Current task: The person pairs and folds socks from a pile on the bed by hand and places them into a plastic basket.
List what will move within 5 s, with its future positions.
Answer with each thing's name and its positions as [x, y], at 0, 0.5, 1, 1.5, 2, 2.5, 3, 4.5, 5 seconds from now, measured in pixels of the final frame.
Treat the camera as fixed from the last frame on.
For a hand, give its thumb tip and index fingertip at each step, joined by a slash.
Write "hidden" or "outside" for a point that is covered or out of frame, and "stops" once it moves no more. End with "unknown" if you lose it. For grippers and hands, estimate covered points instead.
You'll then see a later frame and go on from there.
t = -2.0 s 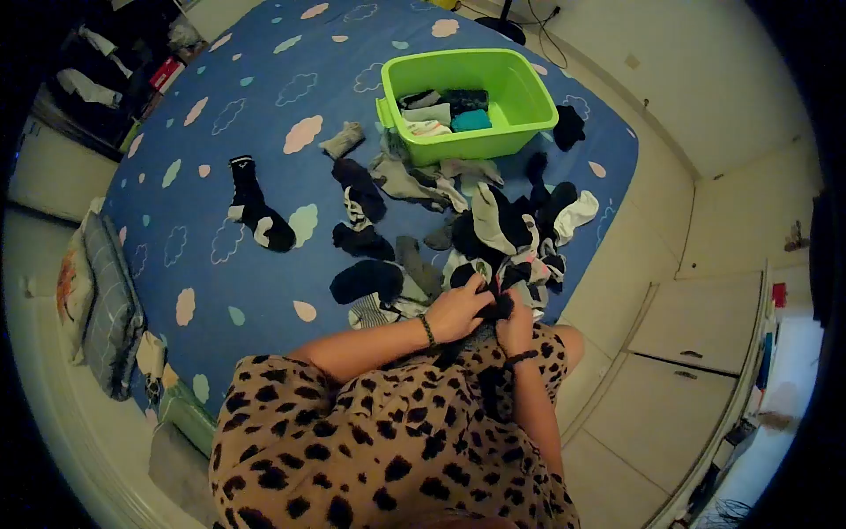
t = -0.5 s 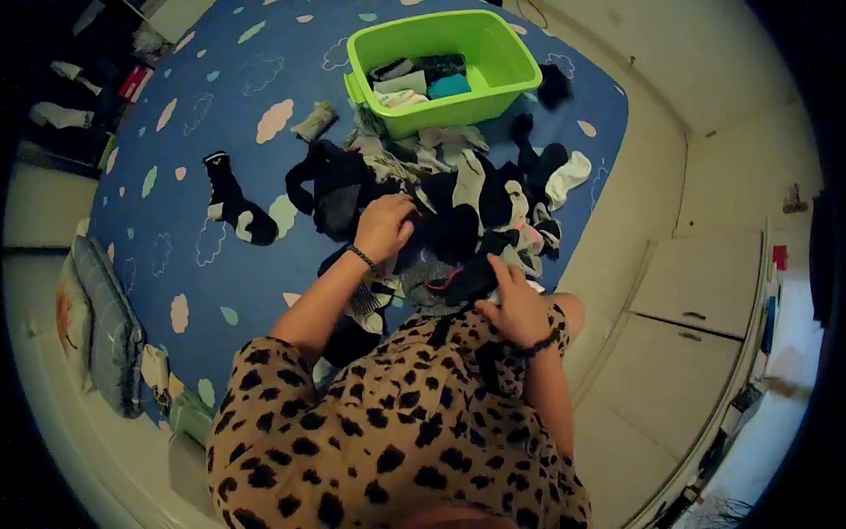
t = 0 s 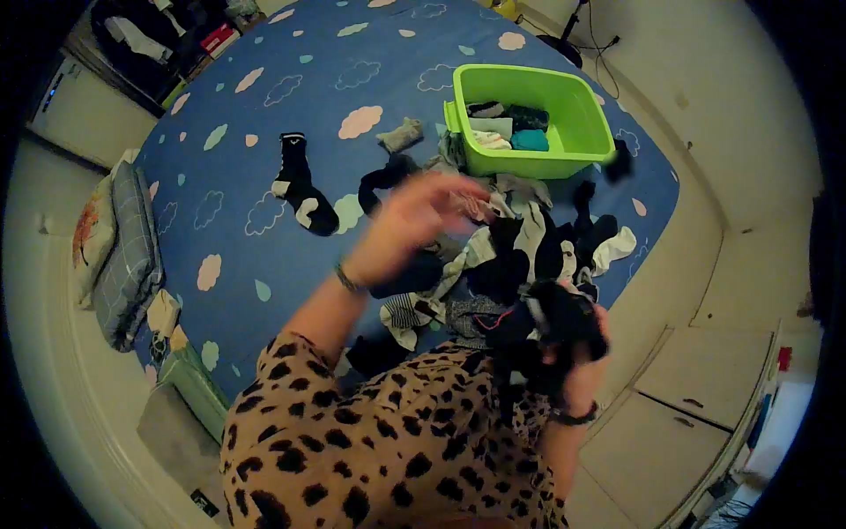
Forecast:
black sock with grey patches and white logo: [560, 331] [578, 381] [635, 486] [638, 400] [609, 378] [561, 348] [579, 345] [554, 373] [587, 390]
black sock with grey patches and white logo: [299, 189] [297, 180] [581, 412] [620, 440] stops
left hand: [449, 218]/[474, 190] [280, 171]/[284, 168] [548, 383]/[570, 390] [580, 405]/[597, 387] [604, 314]/[606, 317] [537, 308]/[538, 302] [551, 273]/[548, 273] [522, 365]/[536, 359] [567, 358]/[579, 352]
right hand: [580, 334]/[576, 308] [617, 378]/[602, 357] [665, 493]/[674, 451] [651, 402]/[649, 380] [647, 410]/[664, 401] [606, 383]/[605, 382] [630, 394]/[634, 388] [535, 414]/[557, 398] [599, 405]/[608, 392]

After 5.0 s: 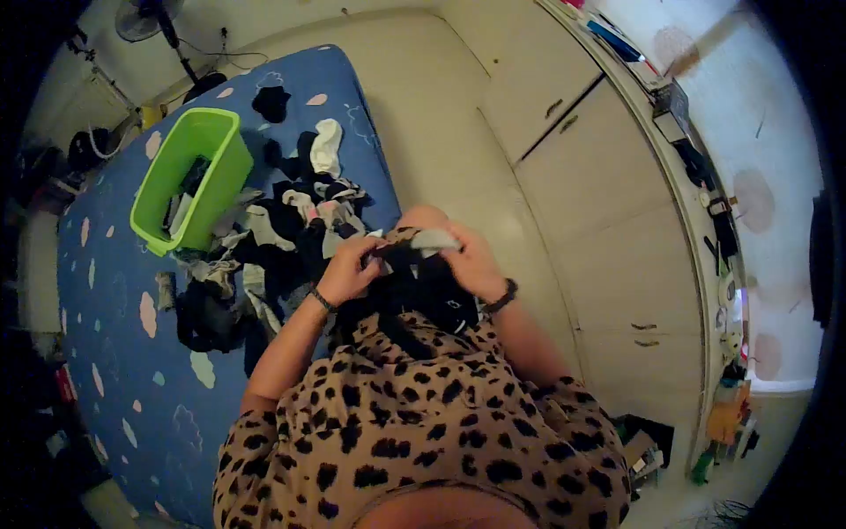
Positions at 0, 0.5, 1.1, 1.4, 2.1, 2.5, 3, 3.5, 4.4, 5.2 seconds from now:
black sock with grey patches and white logo: [416, 255] [411, 250] [394, 253] [414, 258] [401, 252] [443, 266] [414, 236] [379, 213] [413, 210] [415, 229]
left hand: [375, 261]/[380, 244] [363, 262]/[368, 249] [321, 243]/[322, 250] [368, 258]/[369, 254] [456, 293]/[458, 276] [424, 260]/[423, 247] [419, 224]/[433, 211] [422, 222]/[431, 204] [368, 213]/[386, 204] [390, 244]/[387, 216]
right hand: [433, 253]/[426, 236] [445, 224]/[437, 235] [436, 232]/[436, 243] [498, 279]/[495, 289] [469, 284]/[456, 269] [471, 277]/[470, 261] [485, 174]/[480, 164] [442, 218]/[446, 209] [472, 212]/[466, 205] [447, 228]/[441, 219]

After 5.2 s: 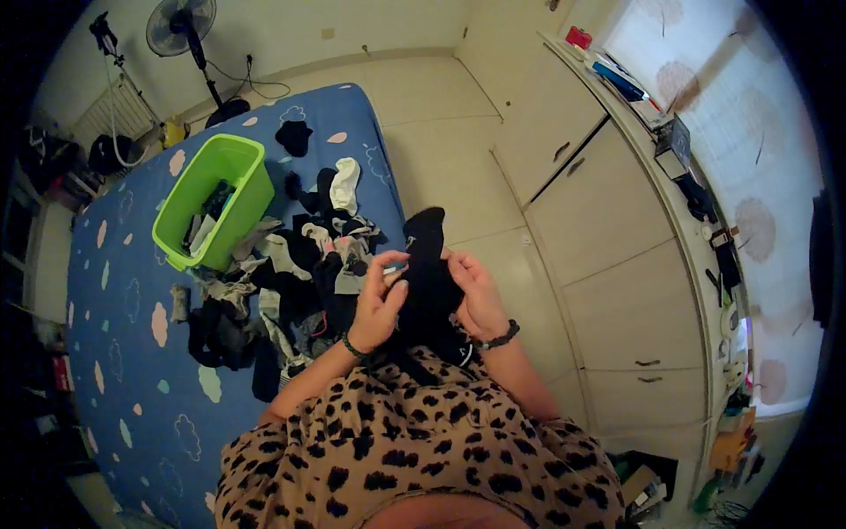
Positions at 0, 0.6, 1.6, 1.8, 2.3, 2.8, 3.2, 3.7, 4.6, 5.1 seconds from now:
black sock with grey patches and white logo: [424, 267] [423, 258] [440, 250] [411, 285] [413, 289] [413, 289] [413, 295] [408, 299] [408, 305] [409, 307]
left hand: [401, 279]/[400, 255] [431, 275]/[426, 243] [432, 260]/[439, 245] [403, 253]/[399, 241] [409, 295]/[401, 301] [413, 304]/[414, 299] [391, 295]/[392, 301] [402, 303]/[405, 297] [407, 327]/[406, 307] [407, 317]/[407, 308]
right hand: [452, 268]/[448, 259] [433, 281]/[442, 252] [479, 194]/[459, 194] [432, 273]/[429, 261] [437, 302]/[442, 297] [426, 310]/[422, 310] [437, 308]/[438, 313] [436, 307]/[430, 298] [441, 322]/[431, 316] [435, 348]/[435, 338]

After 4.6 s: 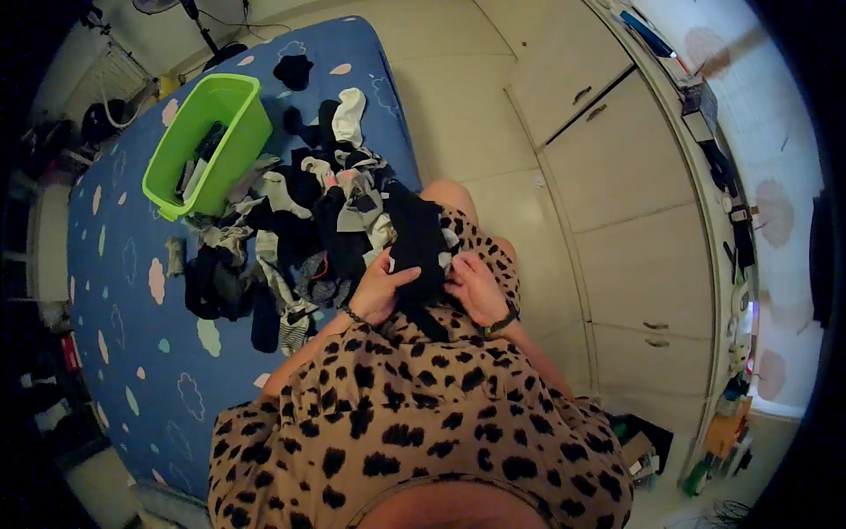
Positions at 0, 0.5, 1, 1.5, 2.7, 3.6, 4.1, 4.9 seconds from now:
black sock with grey patches and white logo: [418, 245] [419, 247] [415, 240] [447, 198] [424, 217] [419, 217] [420, 218] [414, 224]
left hand: [416, 270]/[416, 247] [417, 259]/[417, 248] [395, 247]/[402, 239] [389, 234]/[396, 214] [390, 224]/[384, 209] [369, 217]/[374, 211] [395, 230]/[398, 227] [401, 232]/[406, 224]
right hand: [454, 265]/[442, 258] [447, 294]/[447, 282] [436, 283]/[422, 252] [506, 165]/[494, 153] [441, 188]/[448, 183] [416, 241]/[423, 221] [409, 236]/[416, 234] [420, 252]/[427, 247]

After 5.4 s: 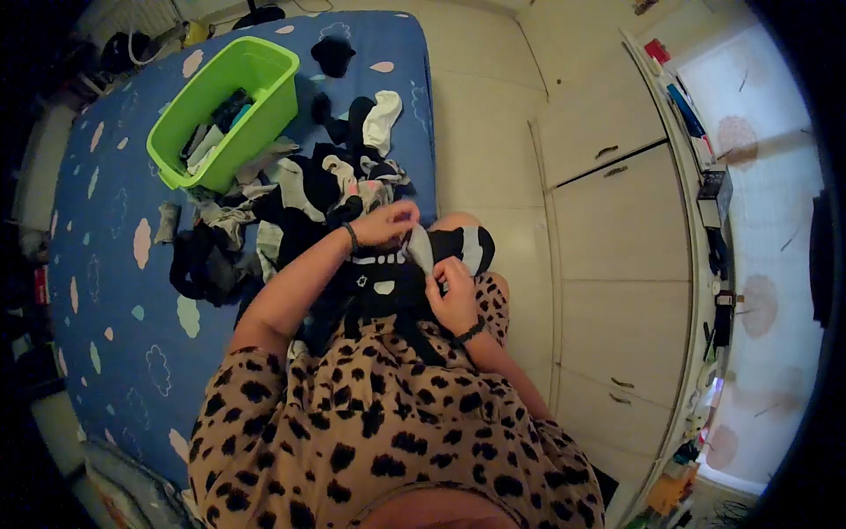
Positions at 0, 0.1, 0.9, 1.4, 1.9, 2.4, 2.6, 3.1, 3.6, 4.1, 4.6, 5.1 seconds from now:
black sock with grey patches and white logo: [428, 247] [428, 246] [426, 248] [435, 248] [440, 251] [488, 256] stops
black sock with grey patches and white logo: [400, 292] [400, 292] [400, 292] [400, 292] [400, 292] [400, 292] [445, 307] [475, 342] [452, 307] [459, 307] [481, 300] [476, 311]
left hand: [415, 224]/[414, 224] [414, 224]/[414, 222] [401, 240]/[400, 222] [414, 271]/[419, 232] [431, 271]/[432, 227] [382, 276]/[382, 250] [387, 320]/[395, 299] [371, 293]/[374, 288] [394, 265]/[422, 278] [423, 268]/[452, 261] [430, 275]/[436, 285] [433, 314]/[432, 312]
right hand: [430, 278]/[439, 277] [429, 276]/[438, 276] [433, 268]/[435, 263] [488, 253]/[491, 239] [491, 230]/[492, 238] [467, 301]/[471, 301] [458, 306]/[466, 308] [484, 343]/[485, 323] [440, 351]/[440, 346] [434, 325]/[436, 303] [449, 313]/[453, 291] [451, 323]/[454, 306]

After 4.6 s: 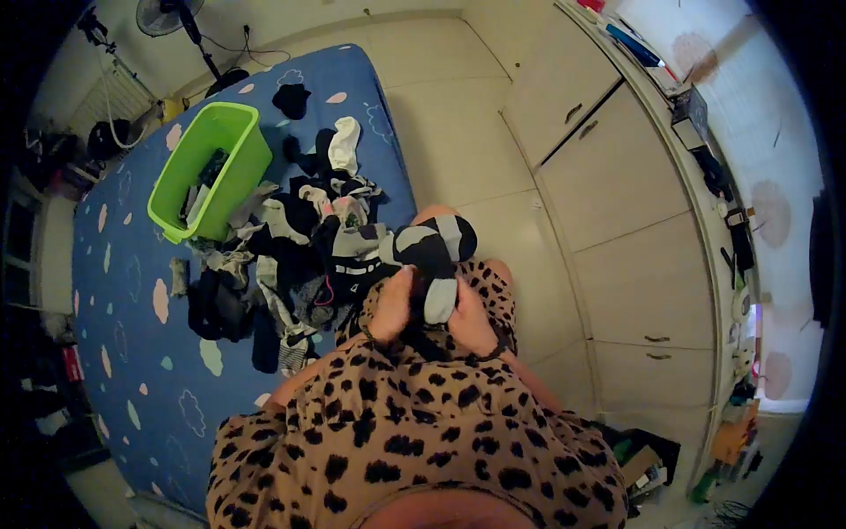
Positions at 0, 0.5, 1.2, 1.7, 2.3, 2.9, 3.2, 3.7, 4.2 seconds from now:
black sock with grey patches and white logo: [431, 268] [425, 276] [417, 281] [436, 289] [438, 288] [431, 278] [435, 284] [440, 295] [430, 285]
left hand: [407, 267]/[419, 277] [421, 305]/[420, 304] [403, 270]/[419, 272] [417, 284]/[430, 276] [426, 269]/[432, 280] [402, 250]/[418, 234] [412, 267]/[425, 252] [414, 260]/[423, 253] [398, 229]/[421, 229]
right hand: [433, 299]/[433, 278] [436, 309]/[435, 291] [454, 313]/[458, 308] [449, 296]/[446, 281] [444, 298]/[448, 281] [458, 300]/[476, 288] [459, 282]/[464, 267] [482, 276]/[489, 268] [437, 274]/[445, 248]

